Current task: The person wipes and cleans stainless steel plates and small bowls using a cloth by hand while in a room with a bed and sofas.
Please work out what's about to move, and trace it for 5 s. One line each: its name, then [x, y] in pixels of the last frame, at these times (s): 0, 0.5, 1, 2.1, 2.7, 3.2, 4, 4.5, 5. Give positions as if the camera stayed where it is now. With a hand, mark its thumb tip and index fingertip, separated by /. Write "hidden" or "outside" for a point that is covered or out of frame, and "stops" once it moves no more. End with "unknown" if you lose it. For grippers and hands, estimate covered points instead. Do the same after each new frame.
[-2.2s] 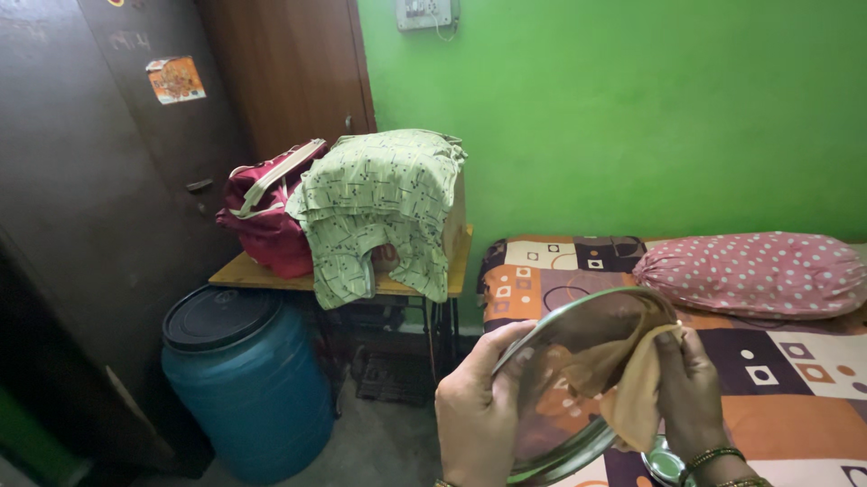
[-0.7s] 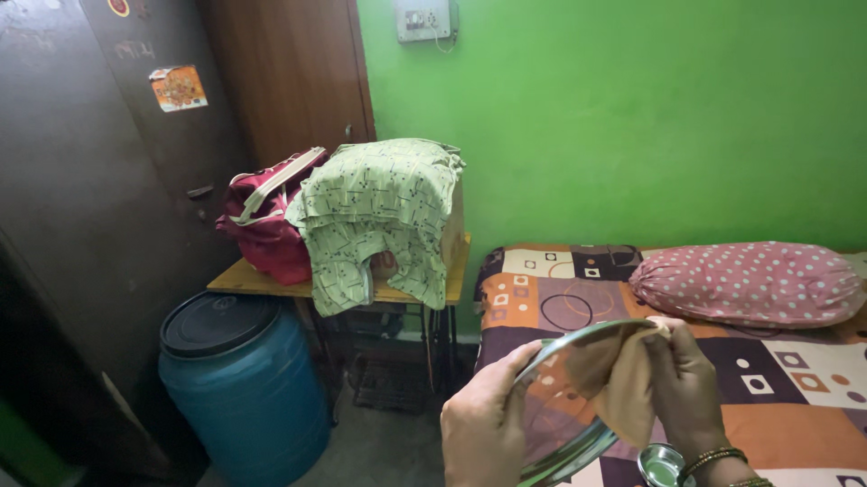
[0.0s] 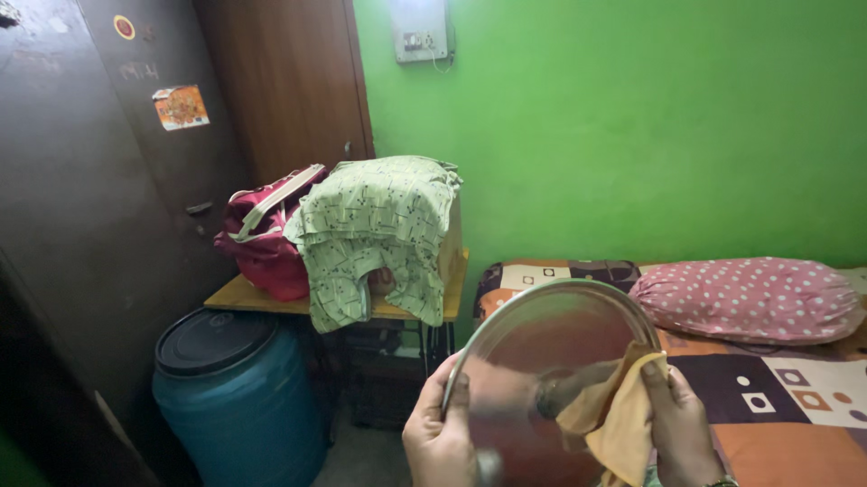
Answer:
large round steel plate: [555, 392] [524, 382] [514, 380] [520, 394] [535, 404] [536, 416] [557, 415] [561, 388] [565, 404]
light orange cloth: [626, 422] [607, 430] [570, 445] [583, 466] [592, 473] [594, 477] [624, 481] [612, 461] [598, 440]
left hand: [467, 382]/[464, 359] [428, 399]/[430, 382] [432, 425]/[428, 418] [432, 428]/[442, 421] [461, 425]/[478, 425] [457, 463]/[465, 460] [462, 441]/[493, 416] [478, 438]/[504, 408] unknown
right hand: [651, 367]/[633, 370] [624, 391]/[616, 387] [593, 414]/[581, 411] [607, 437]/[593, 440] [618, 436]/[604, 446] [625, 445]/[610, 440] [650, 444]/[628, 446] [642, 425]/[624, 418] [604, 423]/[609, 390]

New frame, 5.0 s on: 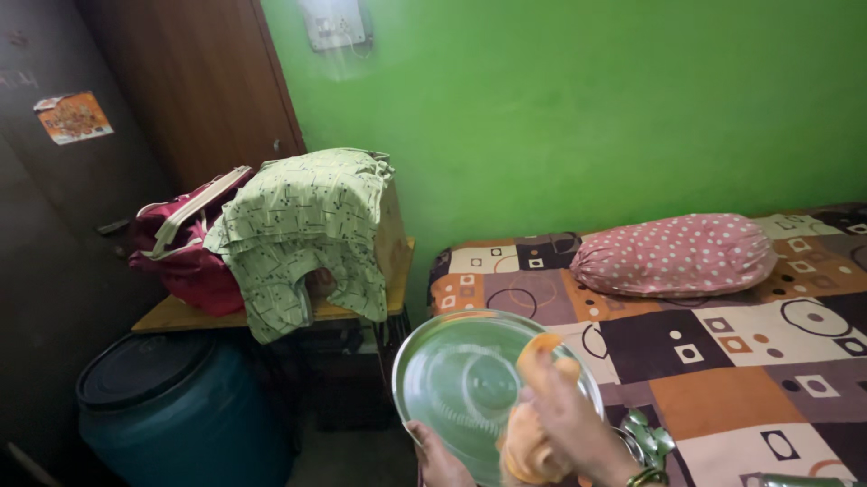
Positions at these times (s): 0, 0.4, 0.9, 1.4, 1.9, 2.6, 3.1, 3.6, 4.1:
large round steel plate: [502, 381] [509, 389] [514, 397] [516, 415] [491, 405] [498, 408] [500, 414] [451, 410] [417, 419]
light orange cloth: [534, 413] [506, 366] [479, 365] [473, 376] [491, 390] [451, 384] [439, 375] [507, 423] outside
right hand: [537, 395]/[543, 361] [496, 363]/[510, 329] [477, 370]/[487, 340] [464, 390]/[480, 354] [488, 410]/[494, 374] [451, 418]/[447, 379] [442, 408]/[435, 366] [516, 441]/[512, 413] [572, 468]/[582, 464]

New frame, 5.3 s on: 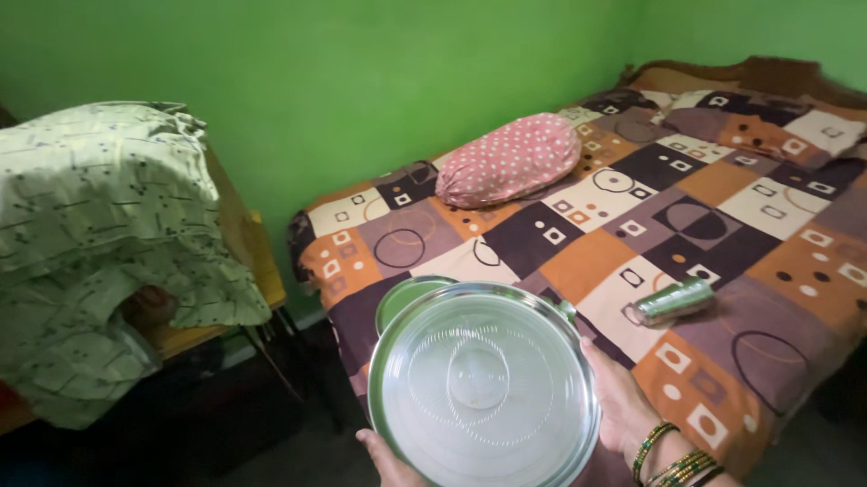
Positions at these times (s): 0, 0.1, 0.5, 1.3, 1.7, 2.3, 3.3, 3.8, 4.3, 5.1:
large round steel plate: [481, 381] [489, 378] [532, 373] [804, 436] outside outside outside hidden hidden hidden
left hand: [360, 430]/[394, 395] [369, 423]/[405, 393] [407, 406]/[428, 383] [614, 395]/[641, 381] [725, 398]/[779, 393] [827, 421]/outside outside outside outside outside
right hand: [585, 341]/[560, 349] [595, 340]/[568, 347] [658, 352]/[628, 359] outside outside outside unknown

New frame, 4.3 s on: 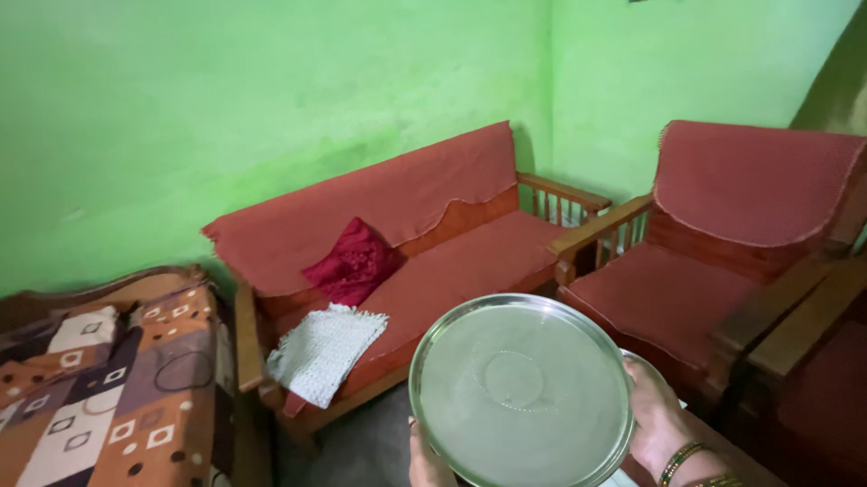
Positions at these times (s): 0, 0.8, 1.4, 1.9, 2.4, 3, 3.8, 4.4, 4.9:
large round steel plate: [519, 386] [474, 312] [472, 289] [474, 254] [489, 307] [508, 356] [504, 350] [496, 337] [496, 337]
left hand: [412, 420]/[437, 401] [384, 327]/[414, 312] [398, 317]/[420, 303] [413, 266]/[428, 266] [437, 317]/[436, 316] [456, 363]/[453, 362] [462, 360]/[457, 358] [459, 326]/[457, 327] [455, 305]/[455, 303]
right hand: [625, 361]/[599, 360] [573, 294]/[557, 299] [550, 273]/[544, 276] [539, 242]/[534, 246] [542, 301]/[542, 304] [562, 357]/[566, 358] [555, 355]/[559, 351] [525, 317]/[528, 317] [522, 303]/[521, 304]

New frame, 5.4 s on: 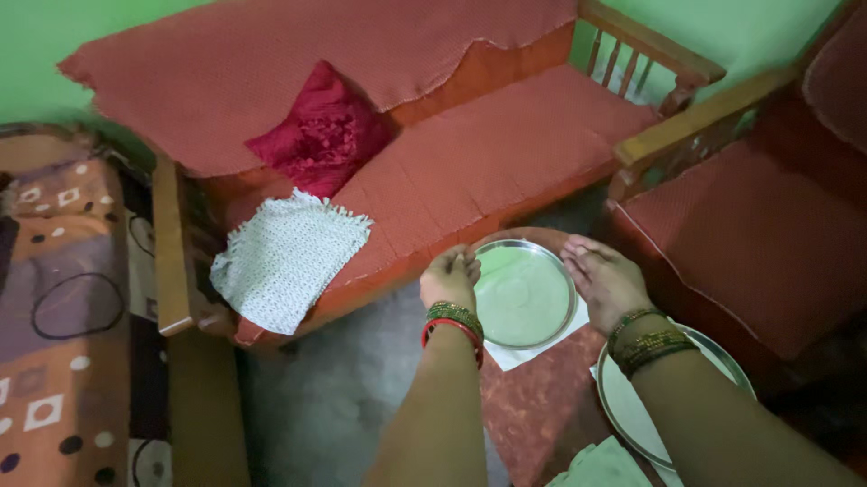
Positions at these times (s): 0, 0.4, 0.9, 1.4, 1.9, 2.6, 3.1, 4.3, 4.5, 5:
left hand: [460, 258]/[464, 250] [461, 265]/[455, 247] [450, 280]/[415, 247] [389, 304]/[350, 263] [287, 362]/[234, 306] [200, 407]/[150, 336] [138, 353]/[91, 299] [0, 362]/outside outside outside
right hand: [581, 251]/[573, 242] [588, 261]/[580, 243] [594, 263]/[590, 245] [549, 279]/[549, 247] [473, 322]/[473, 287] [442, 315]/[441, 274] [419, 223]/[418, 196] [270, 187]/[274, 169] [234, 211]/[241, 193] [110, 292]/[131, 256]

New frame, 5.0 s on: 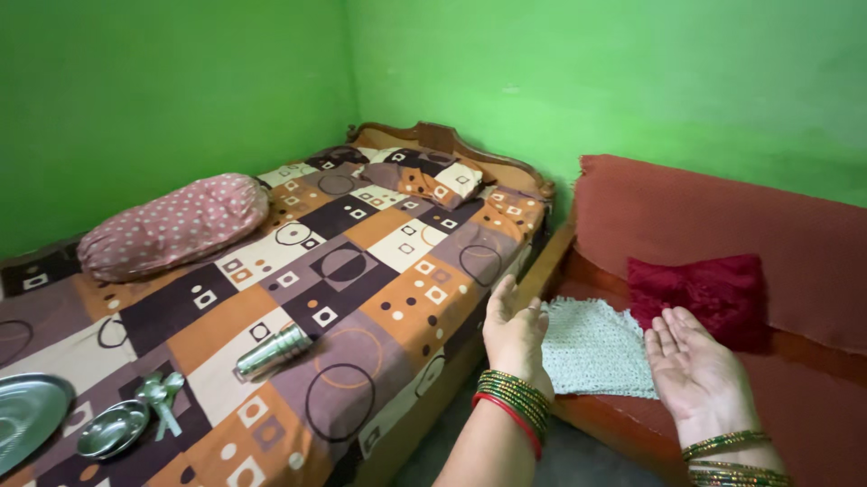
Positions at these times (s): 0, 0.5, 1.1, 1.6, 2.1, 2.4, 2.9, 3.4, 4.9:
left hand: [534, 308]/[510, 277] [437, 321]/[412, 288] [322, 335]/[298, 302] [234, 364]/[209, 327] [163, 391]/[138, 355] [94, 424]/[69, 384] outside outside outside
right hand: [682, 319]/[675, 307] [599, 319]/[598, 305] [489, 307]/[491, 288] [408, 317]/[410, 299] [364, 336]/[371, 313] [327, 345]/[334, 319] [224, 372]/[231, 346] [93, 387]/[104, 360] outside

